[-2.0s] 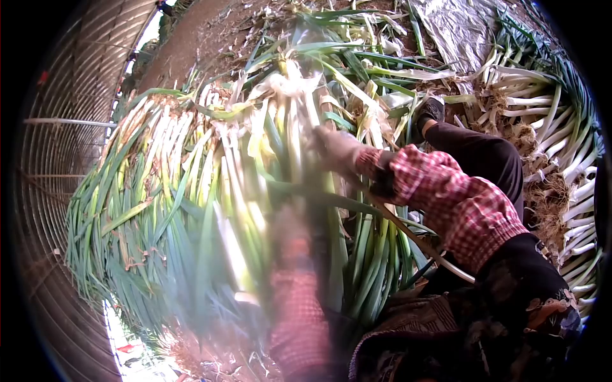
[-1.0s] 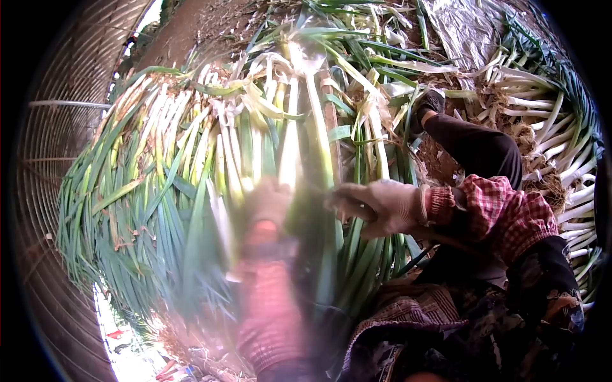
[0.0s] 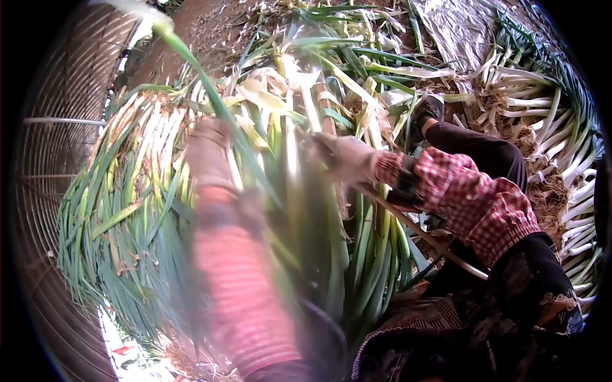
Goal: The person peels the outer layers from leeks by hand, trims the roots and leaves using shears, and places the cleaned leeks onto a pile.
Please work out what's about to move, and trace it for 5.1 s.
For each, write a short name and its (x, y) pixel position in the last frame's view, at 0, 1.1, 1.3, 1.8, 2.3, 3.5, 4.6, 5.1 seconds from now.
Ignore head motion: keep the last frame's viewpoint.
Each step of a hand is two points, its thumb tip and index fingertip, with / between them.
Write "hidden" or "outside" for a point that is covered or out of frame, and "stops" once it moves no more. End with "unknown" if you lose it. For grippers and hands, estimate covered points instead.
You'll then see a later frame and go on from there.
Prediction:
metal trimming tool with hose: (316, 151) (308, 140) (315, 145) (366, 175) (370, 151) (379, 150) (319, 152) (331, 173)
single leek with white stalk: (292, 176) (300, 177) (306, 182) (330, 187) hidden hidden hidden hidden
loose green leek leaf: (210, 91) (291, 89) stops
left hand: (202, 121)/(214, 120) (312, 222)/(309, 222) (318, 227)/(317, 225) (335, 222)/(326, 223) (317, 186)/(305, 179) (261, 152)/(257, 152) (313, 201)/(294, 200) (314, 253)/(315, 249)
right hand: (325, 175)/(317, 153) (312, 154)/(311, 134) (320, 162)/(317, 139) (385, 207)/(372, 156) (390, 185)/(376, 139) (407, 195)/(392, 142) (334, 178)/(324, 148) (348, 204)/(332, 163)

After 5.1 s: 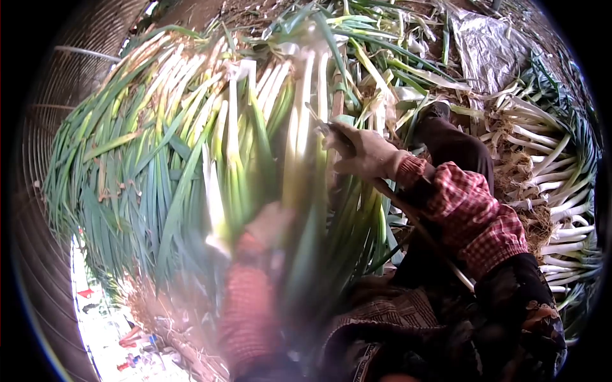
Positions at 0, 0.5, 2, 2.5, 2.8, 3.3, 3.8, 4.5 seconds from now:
metal trimming tool with hose: (331, 134) (336, 188) (306, 119) (276, 163) (273, 126) (298, 122) (312, 153) (309, 185)
left hand: (295, 208)/(297, 206) (272, 167)/(254, 157) (280, 178)/(264, 171) (250, 153)/(244, 149) (246, 119)/(238, 116) (267, 108)/(249, 122) (261, 154)/(261, 155) (260, 163)/(248, 153)
right hand: (339, 165)/(334, 126) (351, 227)/(334, 172) (306, 152)/(302, 115) (299, 179)/(275, 158) (284, 146)/(280, 122) (311, 149)/(302, 121) (325, 197)/(316, 147) (312, 208)/(312, 159)

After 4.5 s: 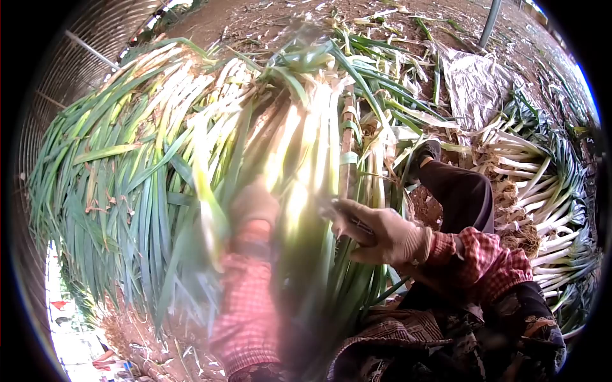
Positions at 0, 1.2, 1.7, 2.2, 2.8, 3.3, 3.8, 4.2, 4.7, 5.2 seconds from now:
metal trimming tool with hose: (340, 216) (330, 211) (306, 125) (299, 120) (302, 144) (295, 176) (299, 195) (291, 186) (278, 207) (279, 207)
leek with loose outer skin: hidden (270, 190) (263, 174) (255, 174) (245, 176) (250, 169) (261, 167) (254, 171) (250, 178) (251, 178)
left hand: (274, 194)/(260, 183) (274, 214)/(256, 204) (264, 217)/(255, 208) (239, 222)/(246, 216) (241, 211)/(228, 194) (258, 182)/(242, 178) (259, 189)/(250, 186) (253, 196)/(245, 192) (248, 200)/(241, 195) (250, 200)/(244, 196)
right hand: (349, 238)/(339, 192) (344, 241)/(332, 199) (310, 147)/(306, 126) (304, 145)/(301, 118) (312, 166)/(304, 136) (308, 196)/(297, 177) (305, 225)/(295, 206) (314, 222)/(300, 187) (297, 236)/(287, 199) (291, 233)/(284, 199)

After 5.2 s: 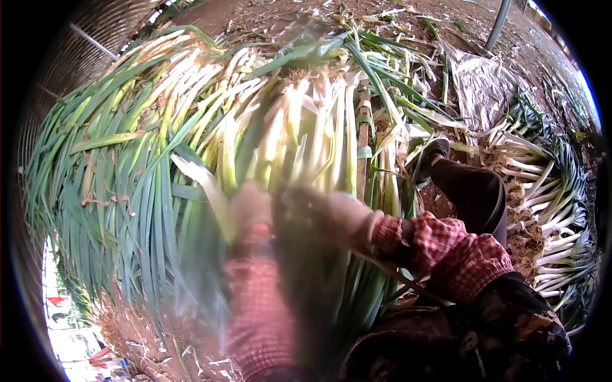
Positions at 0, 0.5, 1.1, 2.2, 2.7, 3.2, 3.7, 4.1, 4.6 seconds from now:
metal trimming tool with hose: (298, 201) (306, 132) (313, 169) (324, 150) (325, 144) (334, 176) (341, 205) (347, 223) (320, 159)
leek with loose outer skin: (265, 170) (263, 164) (254, 167) (281, 167) (290, 167) (287, 139) (288, 163) (288, 171) (282, 172)
left hand: (263, 194)/(256, 189) (262, 195)/(255, 191) (246, 190)/(240, 189) (285, 200)/(269, 200) (284, 197)/(276, 190) (292, 152)/(269, 150) (274, 173)/(271, 171) (272, 173)/(274, 177) (267, 181)/(261, 183)
right hand: (311, 229)/(303, 192) (307, 156)/(312, 127) (327, 194)/(312, 165) (329, 175)/(327, 155) (334, 167)/(326, 140) (345, 207)/(334, 170) (361, 242)/(348, 194) (363, 255)/(345, 207) (326, 188)/(321, 153)

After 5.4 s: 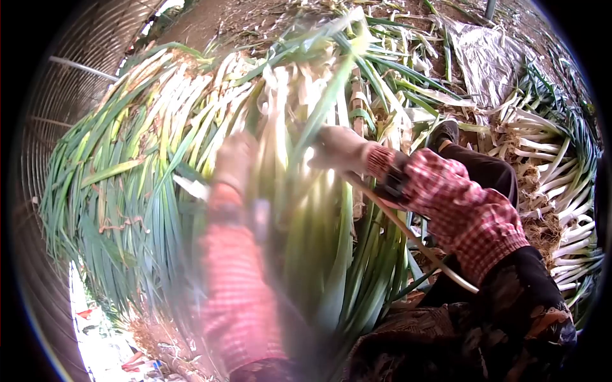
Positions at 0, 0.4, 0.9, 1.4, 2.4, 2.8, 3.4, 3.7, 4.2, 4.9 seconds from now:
metal trimming tool with hose: (310, 141) (343, 237) (314, 188) (317, 174) (359, 108) (337, 116) (363, 121) (407, 148) (424, 154) (441, 133)
bunch of leeks with roots: (381, 220) (381, 220) (381, 220) (381, 220) (381, 220) (381, 220) (381, 220) (381, 220) (392, 188) (396, 183)
leek with loose outer skin: (281, 174) (291, 189) (285, 187) (282, 177) (288, 167) (288, 167) (288, 167) (288, 167) (288, 167) hidden
left hand: (240, 135)/(245, 133) (283, 209)/(276, 209) (289, 209)/(277, 210) (290, 212)/(281, 212) (294, 211)/(279, 206) (316, 206)/(292, 192) (313, 207)/(295, 197) (375, 187)/(362, 187) (405, 193)/(391, 189) (409, 181)/(409, 171)
right hand: (314, 169)/(316, 152) (349, 273)/(337, 239) (325, 220)/(321, 183) (326, 187)/(319, 162) (345, 133)/(347, 108) (334, 143)/(338, 115) (364, 140)/(362, 117) (412, 163)/(405, 141) (429, 174)/(425, 153) (450, 161)/(446, 124)

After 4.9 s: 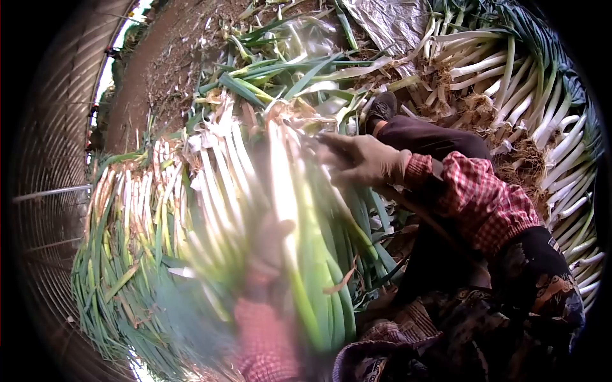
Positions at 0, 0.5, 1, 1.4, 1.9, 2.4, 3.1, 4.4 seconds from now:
metal trimming tool with hose: (318, 149) (286, 190) (263, 181) (287, 176) hidden hidden hidden hidden
bunch of leeks with roots: (302, 215) (263, 257) (262, 251) (272, 256) (275, 259) (278, 247) (278, 237) (303, 209)
left hand: (293, 224)/(303, 203) (263, 271)/(246, 240) (263, 272)/(251, 247) (264, 273)/(259, 255) (265, 272)/(262, 261) (270, 260)/(275, 266) (259, 244)/(256, 254) (251, 212)/(227, 204)
right hand: (334, 176)/(325, 130) (303, 218)/(288, 180) (277, 208)/(266, 181) (298, 203)/(293, 166) (308, 222)/(311, 207) (264, 206)/(272, 221) (265, 197)/(269, 215) (299, 142)/(280, 168)

